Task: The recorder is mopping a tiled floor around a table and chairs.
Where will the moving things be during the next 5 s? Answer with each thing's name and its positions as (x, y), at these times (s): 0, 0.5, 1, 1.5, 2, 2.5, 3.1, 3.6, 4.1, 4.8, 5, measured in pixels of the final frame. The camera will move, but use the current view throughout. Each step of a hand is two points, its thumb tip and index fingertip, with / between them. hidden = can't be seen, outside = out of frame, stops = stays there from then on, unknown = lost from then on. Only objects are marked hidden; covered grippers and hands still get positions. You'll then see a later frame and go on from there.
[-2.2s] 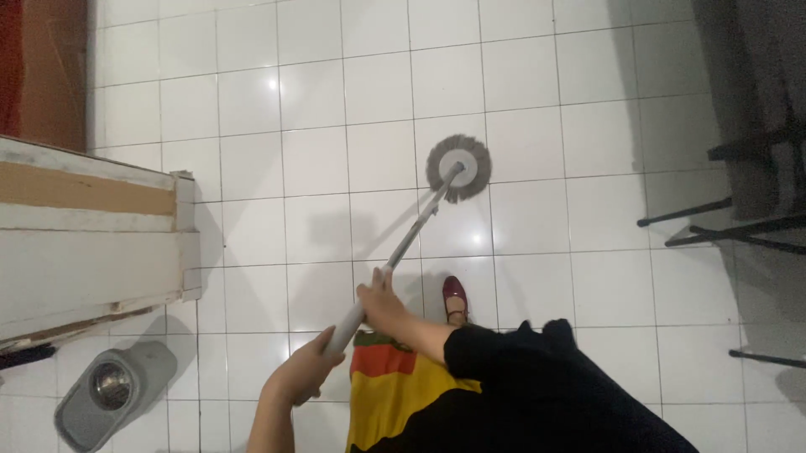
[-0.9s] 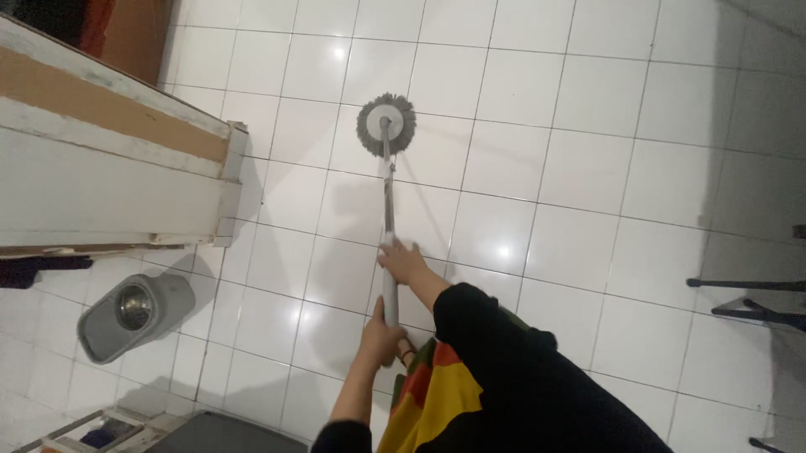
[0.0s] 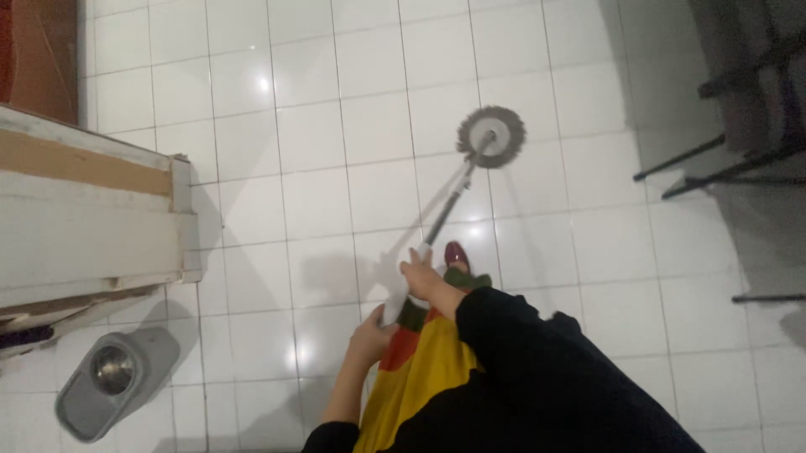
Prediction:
spin mop with round grey head: (446, 211) (439, 211) (661, 200) (595, 186) (604, 146) (699, 166) (585, 195) (634, 271) (688, 352) (796, 384) outside
left hand: (398, 326)/(382, 303) (441, 351)/(415, 314) (624, 307)/(596, 266) (550, 308)/(519, 301) (584, 271)/(562, 231) (640, 245)/(622, 212) (559, 318)/(531, 291) (583, 381)/(565, 354) (685, 446)/(648, 389) outside/(724, 419) outside/(729, 418)
right hand: (406, 288)/(402, 271) (432, 283)/(427, 282) (598, 257)/(596, 249) (533, 266)/(530, 259) (565, 213)/(558, 210) (630, 216)/(627, 204) (532, 272)/(530, 261) (571, 331)/(569, 320) (653, 416)/(658, 390) (686, 442)/(697, 416) (697, 439)/(713, 409)

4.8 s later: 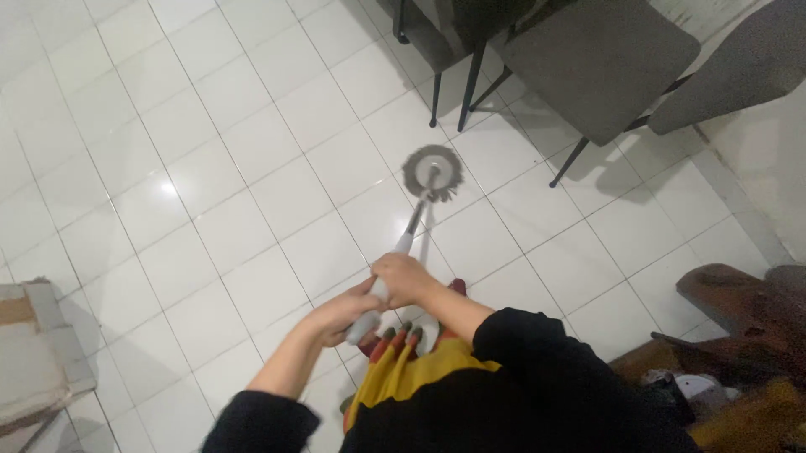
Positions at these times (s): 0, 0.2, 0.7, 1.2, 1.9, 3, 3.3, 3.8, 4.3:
spin mop with round grey head: (414, 219) (457, 205) (513, 163) (527, 122) (538, 120) (564, 103) (561, 101) (591, 168) (527, 166)
left hand: (380, 300)/(380, 270) (417, 296)/(417, 270) (513, 253)/(507, 254) (550, 213)/(547, 220) (558, 207)/(557, 214) (561, 173)/(581, 151) (572, 158)/(555, 145) (615, 260)/(573, 233) (490, 246)/(486, 224)
right hand: (378, 302)/(377, 278) (410, 299)/(408, 269) (486, 247)/(493, 230) (515, 203)/(520, 180) (534, 204)/(542, 165) (574, 164)/(584, 159) (576, 165)/(586, 156) (631, 310)/(628, 259) (481, 221)/(481, 203)

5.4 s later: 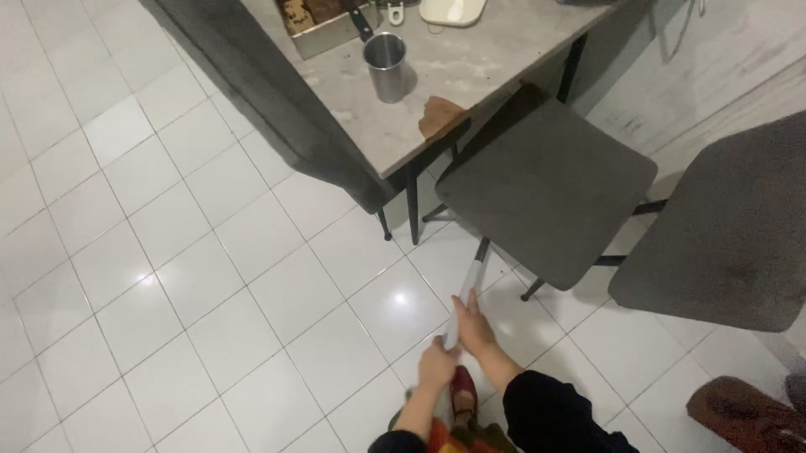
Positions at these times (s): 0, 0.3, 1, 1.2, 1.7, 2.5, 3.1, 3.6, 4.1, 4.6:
spin mop with round grey head: (480, 257) (464, 270) (435, 319) (459, 317) (430, 351) (364, 381) (427, 396) outside outside (526, 451)
left hand: (458, 346)/(442, 338) (421, 390)/(404, 376) outside/(337, 439) (378, 431)/(367, 406) outside outside outside outside outside outside
right hand: (461, 320)/(452, 293) (437, 362)/(425, 339) (378, 400)/(370, 377) (410, 385)/(405, 361) (367, 432)/(360, 412) outside outside/(383, 424) outside outside outside

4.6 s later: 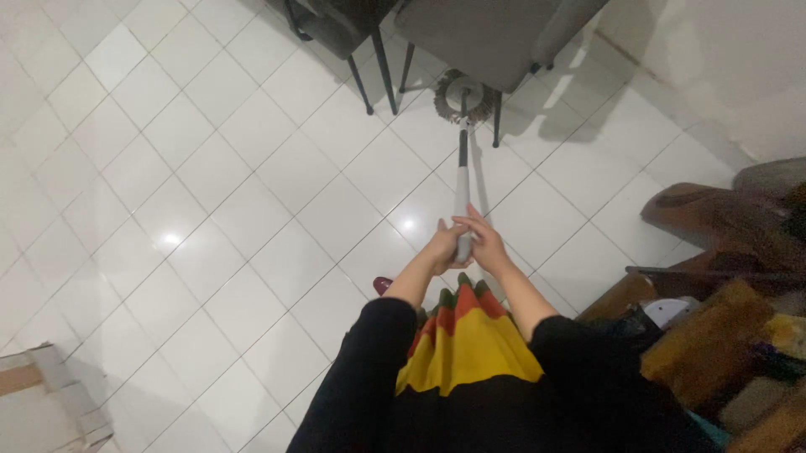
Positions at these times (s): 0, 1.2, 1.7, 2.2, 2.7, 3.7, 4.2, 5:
spin mop with round grey head: (463, 151) (374, 168) (485, 169) (610, 204) (640, 115) (640, 27) (648, 25) (753, 50)
left hand: (463, 224)/(436, 218) (423, 206)/(425, 194) (521, 236)/(529, 228) (631, 284)/(649, 285) (653, 175)/(656, 171) (629, 92)/(631, 83) (650, 89)/(651, 86) (761, 136)/(779, 134)
right hand: (468, 243)/(451, 214) (444, 211)/(449, 205) (531, 253)/(538, 251) (703, 310)/(704, 314) (739, 177)/(745, 169) (721, 99)/(709, 88) (695, 108)/(696, 99) outside

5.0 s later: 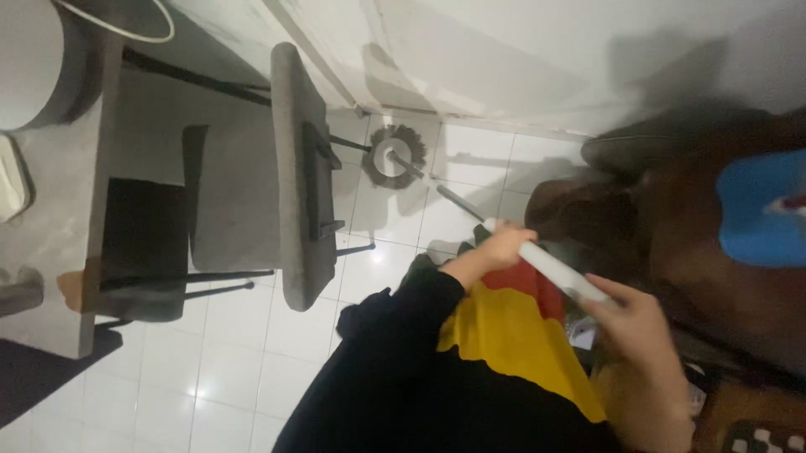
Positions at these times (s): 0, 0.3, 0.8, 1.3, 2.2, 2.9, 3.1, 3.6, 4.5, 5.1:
spin mop with round grey head: (465, 206) (458, 209) (520, 207) (539, 204) (510, 186) (547, 209) (482, 196) (522, 211) (431, 201) (461, 163)
left hand: (524, 254)/(536, 247) (502, 249)/(517, 244) (569, 256)/(578, 250) (584, 250)/(593, 243) (541, 212)/(550, 208) (579, 257)/(589, 253) (515, 226)/(516, 225) (558, 248)/(571, 243) (411, 231)/(409, 213) (356, 181)/(347, 179)
right hand: (584, 303)/(592, 283) (563, 304)/(574, 293) (663, 298)/(669, 325) (683, 294)/(690, 301) (635, 254)/(632, 261) (707, 317)/(686, 319) (583, 272)/(577, 277) (635, 327)/(632, 323) (415, 223)/(428, 178) (407, 183)/(407, 167)

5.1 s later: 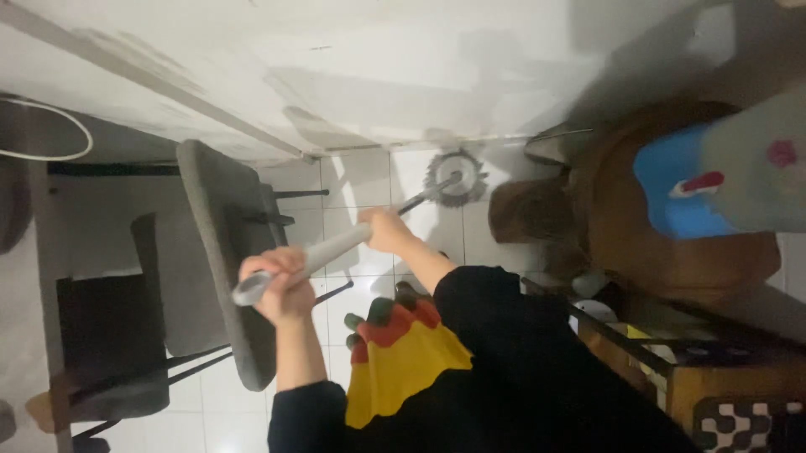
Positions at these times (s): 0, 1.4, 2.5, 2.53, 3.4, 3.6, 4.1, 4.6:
spin mop with round grey head: (401, 210) (422, 194) (418, 239) (418, 245) (442, 302) (463, 289) (422, 317) (456, 336)
left hand: (286, 269)/(277, 269) (332, 258)/(320, 251) (367, 332)/(355, 335) (367, 340)/(357, 342) (408, 425)/(404, 426) (425, 413)/(420, 412) (384, 452)/outside (468, 424)/(448, 421)
right hand: (358, 233)/(355, 217) (400, 219)/(392, 209) (403, 251)/(401, 249) (402, 256)/(401, 254) (434, 305)/(423, 296) (446, 301)/(439, 291) (400, 343)/(395, 334) (451, 352)/(445, 327)

